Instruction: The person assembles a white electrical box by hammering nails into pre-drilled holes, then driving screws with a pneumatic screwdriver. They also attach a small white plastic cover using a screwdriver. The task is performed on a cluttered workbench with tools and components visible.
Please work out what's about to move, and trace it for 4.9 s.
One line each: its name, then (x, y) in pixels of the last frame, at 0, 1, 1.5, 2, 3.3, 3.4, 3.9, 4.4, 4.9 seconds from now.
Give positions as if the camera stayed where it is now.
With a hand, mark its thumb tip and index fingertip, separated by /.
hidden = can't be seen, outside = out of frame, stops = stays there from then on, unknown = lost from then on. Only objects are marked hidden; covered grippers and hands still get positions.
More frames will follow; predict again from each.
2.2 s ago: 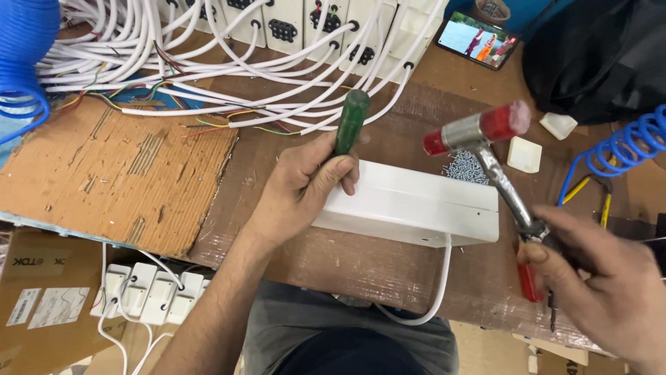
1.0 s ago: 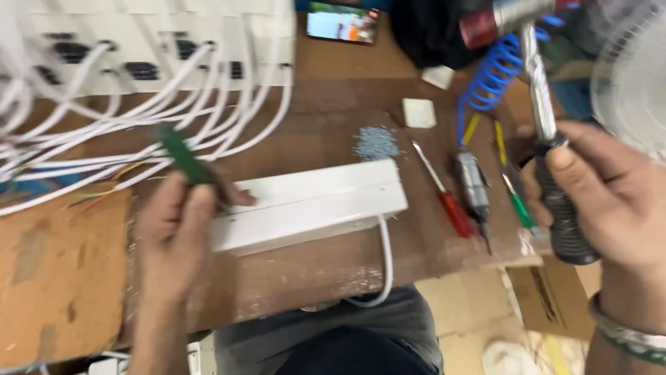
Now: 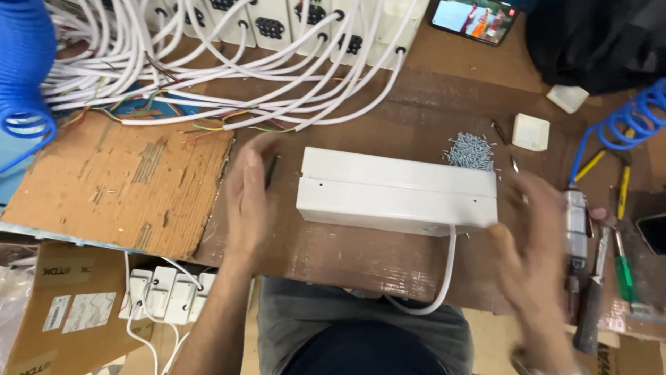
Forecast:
white electrical box with cable: (395, 194) (409, 188) (384, 192) stops
red-tipped mallet with black grip: (597, 276) (597, 276) (597, 276) (597, 276) (488, 283) (492, 297) (533, 258) (565, 254) (569, 252)
left hand: (253, 157)/(279, 139) (365, 158)/(345, 136) (470, 227)/(438, 161) (475, 234)/(440, 163) (470, 228)/(434, 158) stops
right hand: (495, 223)/(511, 176) (544, 193)/(481, 162) (507, 184)/(476, 172) (527, 199)/(532, 187) (452, 295)/(441, 308) (454, 305)/(441, 304) (498, 271)/(476, 298) (520, 266)/(530, 260) (485, 212)/(484, 200)

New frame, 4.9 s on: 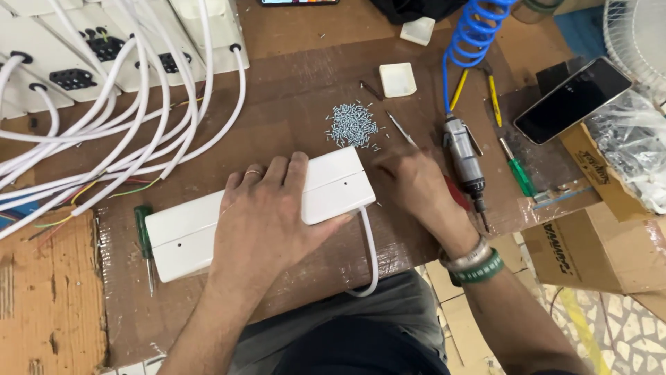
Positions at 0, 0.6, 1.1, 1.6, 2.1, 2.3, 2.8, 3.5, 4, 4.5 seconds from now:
red-tipped mallet with black grip: (424, 185) (410, 146) stops
left hand: (354, 213)/(293, 159) (350, 212)/(293, 157) (350, 208)/(297, 165) (349, 213)/(296, 156) (350, 212)/(297, 154) (350, 213)/(297, 156) (347, 210)/(298, 157) (350, 210)/(311, 149) stops
right hand: (381, 177)/(376, 165) (383, 207)/(398, 211) (370, 170)/(363, 160) (358, 186)/(347, 179) (359, 184)/(346, 177) (357, 182)/(348, 176) (358, 195)/(352, 165) (350, 181)/(343, 172) (351, 194)/(352, 169) (354, 184)/(352, 177)

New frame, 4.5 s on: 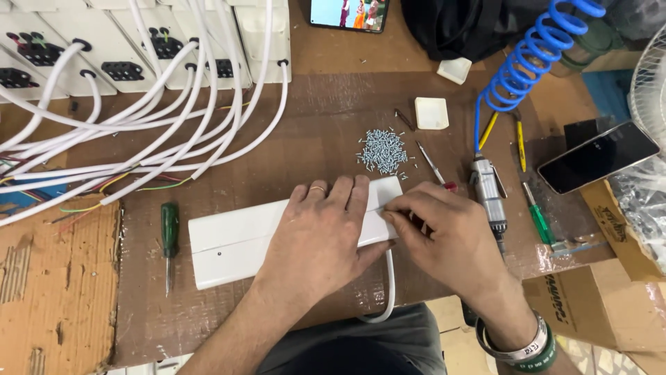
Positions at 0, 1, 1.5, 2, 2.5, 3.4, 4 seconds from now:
silver pneumatic screwdriver with blue hose: (489, 201) (489, 201) (489, 201) (489, 201) (489, 201) (491, 192) (576, 199)
right hand: (393, 219)/(392, 212) (384, 219)/(389, 207) (394, 221)/(391, 211) (393, 220)/(390, 208) (386, 215)/(392, 209) (470, 199)/(500, 197) (515, 182)/(500, 152)

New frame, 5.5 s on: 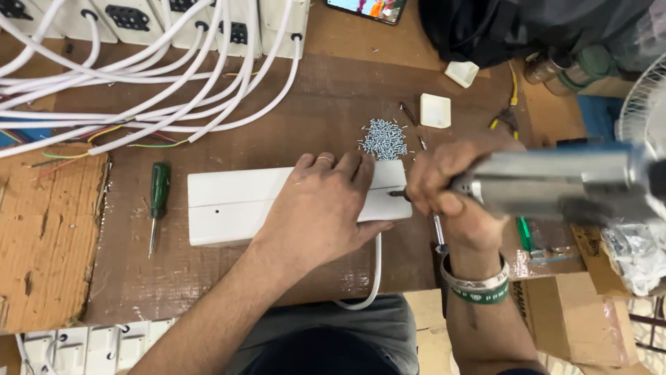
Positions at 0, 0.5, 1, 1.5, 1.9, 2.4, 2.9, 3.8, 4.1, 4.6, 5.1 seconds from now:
white electrical box with cable: (299, 203) (301, 203) (304, 202) (306, 201) (305, 201) (304, 203) (306, 203) (301, 199) (299, 199) (294, 189) (294, 189)
silver pneumatic screwdriver with blue hose: (541, 185) (512, 187) (501, 180) (504, 178) (504, 173) (508, 163) (498, 158) (531, 182) (527, 184) outside outside
small silver screw: (389, 194) (388, 192) (389, 192) (391, 191) (390, 190) (392, 191) (393, 192) (389, 188) (386, 187) (384, 181) (384, 181)
left hand: (385, 223)/(356, 160) (385, 219)/(354, 164) (386, 222)/(353, 160) (386, 219)/(354, 160) (389, 219)/(356, 157) (386, 219)/(359, 155) (387, 220)/(360, 156) (385, 227)/(368, 157) (387, 227)/(365, 157) (449, 303)/(459, 301) (430, 309)/(440, 309)
right hand: (439, 204)/(448, 172) (431, 203)/(443, 177) (429, 197)/(440, 157) (424, 195)/(444, 159) (415, 195)/(446, 166) (420, 192)/(435, 153) (412, 190)/(430, 155) (401, 180)/(431, 160) (395, 166)/(421, 116) outside outside

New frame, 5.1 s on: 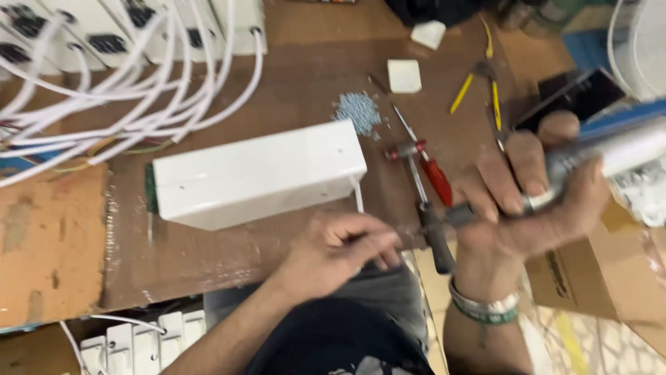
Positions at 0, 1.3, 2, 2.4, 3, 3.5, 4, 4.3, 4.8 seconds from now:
silver pneumatic screwdriver with blue hose: (578, 172) (534, 158) (515, 157) (512, 163) (512, 155) (429, 183) (388, 205) (322, 213) (178, 136)
small silver screw: hidden hidden hidden hidden hidden (327, 261) (320, 269) (292, 270) (161, 227)
left hand: (387, 246)/(398, 246) (199, 63)/(206, 49) (337, 107)/(337, 104) (340, 97)/(336, 99) (333, 166)/(334, 161) (330, 266)/(337, 259) (310, 273)/(323, 271) (282, 275)/(296, 272) (211, 222)/(165, 194)
right hand: (590, 169)/(569, 129) (506, 159)/(498, 143) (482, 161)/(478, 146) (479, 169)/(478, 151) (487, 160)/(477, 136) (400, 199)/(379, 162) (366, 224)/(341, 183) (317, 229)/(280, 188) (157, 165)/(137, 119)

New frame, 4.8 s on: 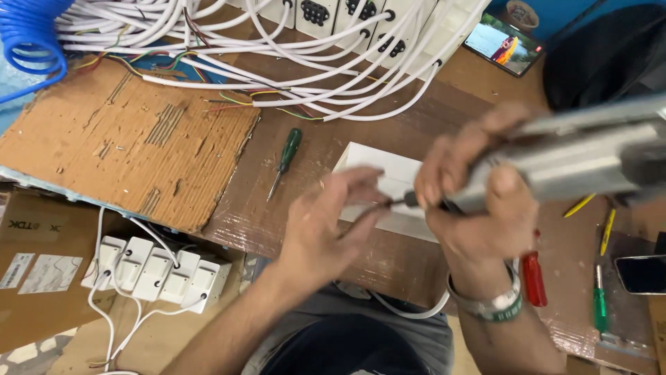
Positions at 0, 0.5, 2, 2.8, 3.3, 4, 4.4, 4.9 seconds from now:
white electrical box with cable: (411, 193) (411, 193) (434, 198) (431, 198) (433, 197) (429, 199) (424, 195) (420, 196)
silver pneumatic screwdriver with blue hose: (552, 167) (471, 102) (459, 100) (451, 99) (452, 101) (445, 100) (533, 107) outside
small silver screw: (383, 204) (366, 176) (368, 174) (366, 175) (366, 173) (369, 172) (370, 171) hidden
left hand: (381, 211)/(375, 171) (366, 185)/(345, 131) (392, 212)/(373, 152) (393, 212)/(371, 149) (393, 212)/(371, 147) (392, 212)/(373, 150) (391, 210)/(381, 144) (406, 213)/(375, 145)
right hand: (496, 175)/(491, 125) (395, 120)/(401, 79) (371, 143)/(386, 100) (366, 141)/(378, 95) (367, 143)/(382, 103) (365, 146)/(381, 98) (437, 122)/(479, 75) (620, 170)/(648, 149)

